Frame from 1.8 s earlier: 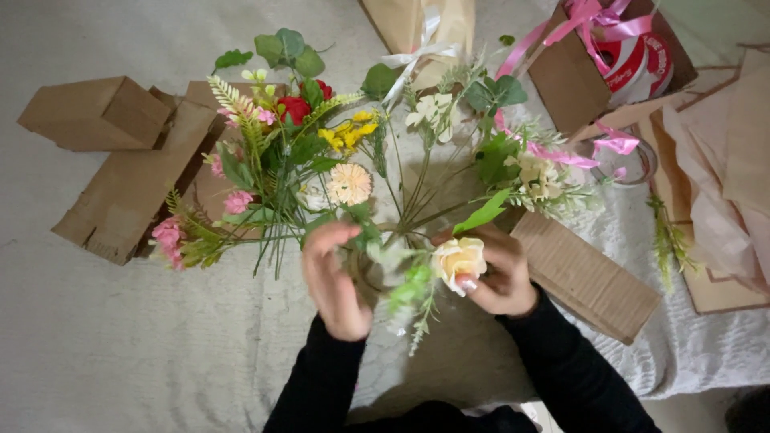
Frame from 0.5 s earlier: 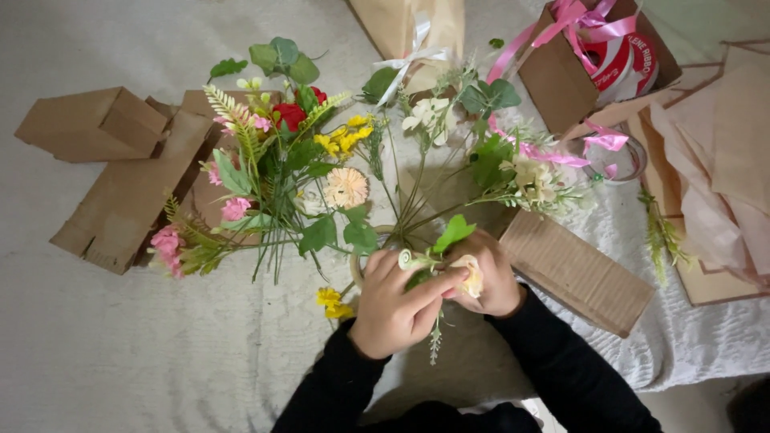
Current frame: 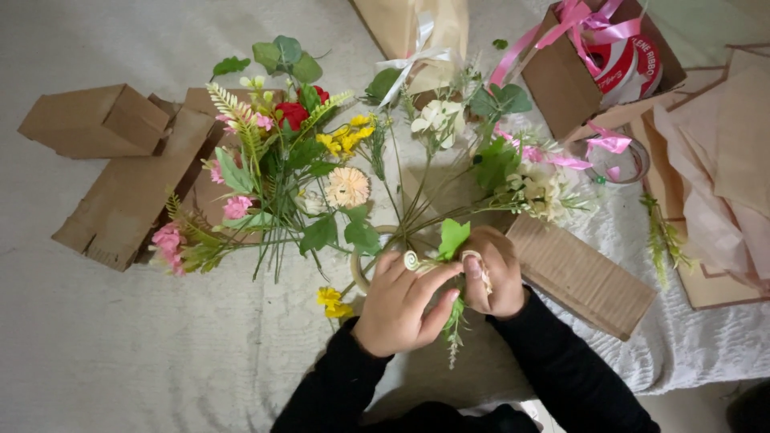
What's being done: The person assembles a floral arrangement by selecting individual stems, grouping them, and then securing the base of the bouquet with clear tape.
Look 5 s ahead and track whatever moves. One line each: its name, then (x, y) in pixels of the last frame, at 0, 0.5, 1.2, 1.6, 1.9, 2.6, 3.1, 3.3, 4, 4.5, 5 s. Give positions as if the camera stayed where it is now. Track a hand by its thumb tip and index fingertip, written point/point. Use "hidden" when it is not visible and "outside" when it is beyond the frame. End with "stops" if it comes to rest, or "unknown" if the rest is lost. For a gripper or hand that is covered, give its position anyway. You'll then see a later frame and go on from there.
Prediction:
artificial flower bunch with peach rose and white blooms: (448, 214) (447, 213) (447, 214) (446, 212) (445, 211) (446, 213) (447, 212) (448, 212) (448, 212) (444, 209) (435, 202)
left hand: (454, 290)/(456, 265) (445, 281)/(450, 255) (441, 279)/(457, 257) (442, 281)/(454, 258) (427, 274)/(443, 254) (434, 278)/(442, 283) (434, 276)/(441, 259) (434, 277)/(434, 267) (440, 278)/(440, 272) (418, 270)/(413, 256) (397, 265)/(387, 249)
right hand: (468, 261)/(463, 263) (443, 274)/(462, 259) (457, 272)/(478, 273) (473, 268)/(471, 272) (449, 300)/(468, 246) (438, 291)/(442, 256) (443, 280)/(448, 256) (435, 276)/(438, 261) (485, 259)/(466, 267) (453, 305)/(473, 239) (442, 246)/(447, 236)

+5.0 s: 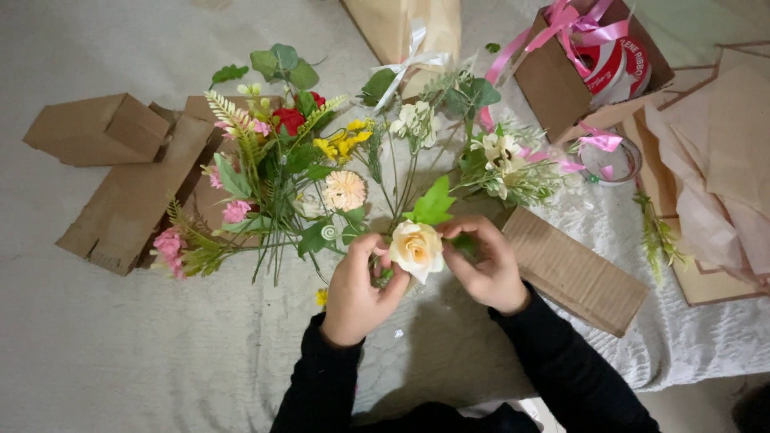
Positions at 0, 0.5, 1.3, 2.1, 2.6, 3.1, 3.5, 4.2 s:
left hand: (397, 265)/(386, 249) (401, 268)/(391, 251) (412, 264)/(399, 243) (423, 267)/(413, 244) (413, 261)/(406, 239) (410, 253)/(397, 231) (375, 255)/(370, 221) (402, 273)/(394, 235)
right hand: (442, 245)/(446, 236) (433, 243)/(433, 237) (437, 259)/(446, 233) (436, 233)/(441, 224) (418, 247)/(425, 232) (430, 233)/(432, 227) (477, 238)/(479, 239) (449, 244)/(439, 228)

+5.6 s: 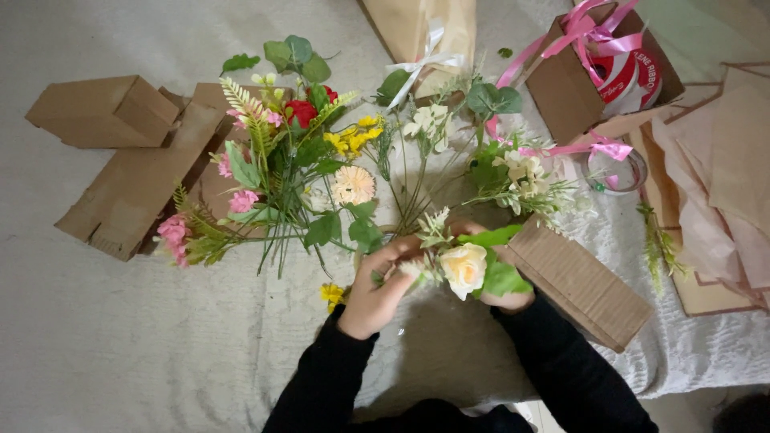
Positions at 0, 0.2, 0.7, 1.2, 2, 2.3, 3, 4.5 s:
left hand: (415, 267)/(424, 257) (431, 278)/(431, 252) (430, 280)/(423, 246) (437, 288)/(436, 259) (445, 295)/(443, 274) (439, 288)/(434, 287) (433, 285)/(432, 289) (414, 272)/(403, 230)
right hand: (473, 227)/(457, 217) (476, 235)/(465, 226) (478, 259)/(476, 259) (466, 279)/(460, 257) (468, 299)/(455, 259) (455, 303)/(445, 269) (439, 274)/(432, 249) (440, 250)/(452, 216)

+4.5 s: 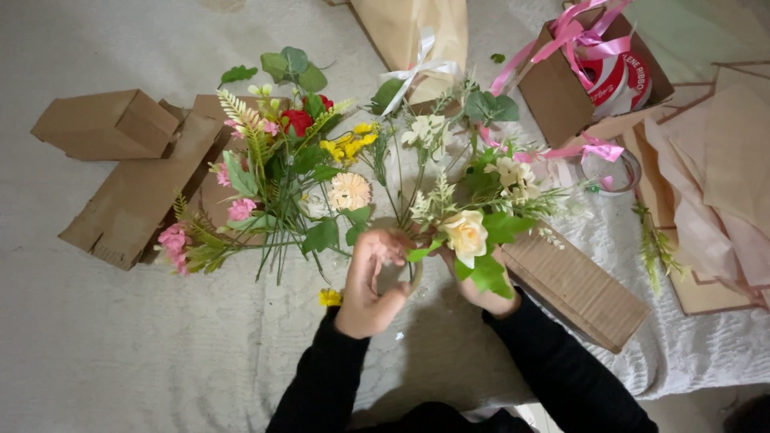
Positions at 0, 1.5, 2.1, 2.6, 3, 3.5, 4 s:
artificial flower bunch with peach rose and white blooms: (457, 198) (445, 184) (454, 198) (436, 182) (454, 190) (445, 201) (427, 194)
left hand: (410, 275)/(399, 234) (417, 245)/(410, 217) (417, 237)/(418, 223) (418, 235)/(412, 217) (418, 243)/(426, 232) (419, 248)/(424, 235) (390, 239)/(406, 240)
right hand: (438, 253)/(449, 219) (454, 242)/(453, 223) (474, 243)/(460, 220) (405, 267)/(416, 225) (465, 262)/(465, 239) (463, 249)/(462, 239) (462, 266)/(460, 235)

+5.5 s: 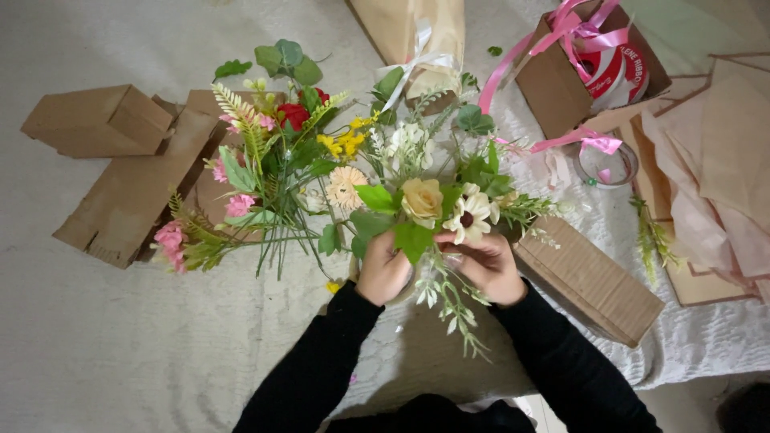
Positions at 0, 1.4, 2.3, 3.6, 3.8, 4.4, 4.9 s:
left hand: (426, 233)/(435, 232) (410, 240)/(427, 223) (412, 245)/(423, 243) (415, 236)/(431, 223) stops
right hand: (446, 257)/(436, 238) (446, 253)/(451, 232) (472, 248)/(467, 225) (453, 248)/(458, 229) (449, 246)/(454, 221) (452, 239)/(458, 219) (449, 242)/(464, 222)

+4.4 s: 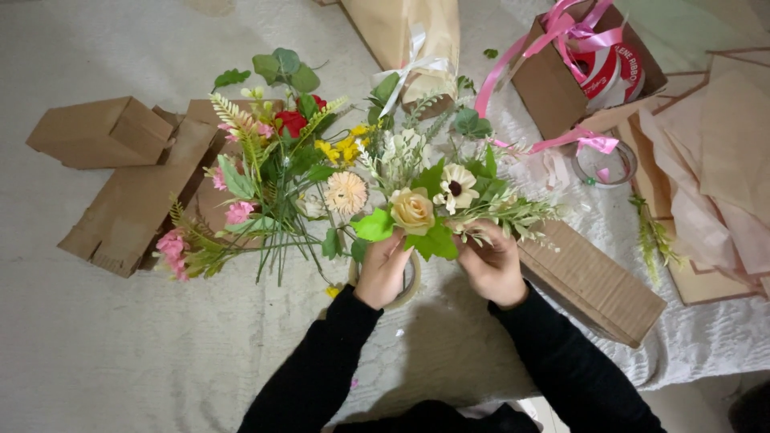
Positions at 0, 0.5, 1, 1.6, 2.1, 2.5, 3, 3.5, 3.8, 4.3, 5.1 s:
left hand: (413, 236)/(428, 222) (411, 239)/(424, 226) (413, 240)/(428, 228) (414, 237)/(430, 223) (411, 238)/(429, 236) (407, 232)/(427, 221) (408, 232)/(425, 219) (405, 230)/(423, 220) (405, 234)/(424, 224) (407, 237)/(421, 224) (404, 233)/(411, 259)
right hand: (450, 240)/(455, 220) (448, 243)/(462, 223) (446, 252)/(448, 226) (428, 250)/(425, 238) (424, 260)/(417, 241) (442, 247)/(439, 230) (455, 239)/(456, 219) (446, 246)/(448, 224) (455, 244)/(457, 223) (454, 248)/(458, 218) (504, 233)/(493, 217)

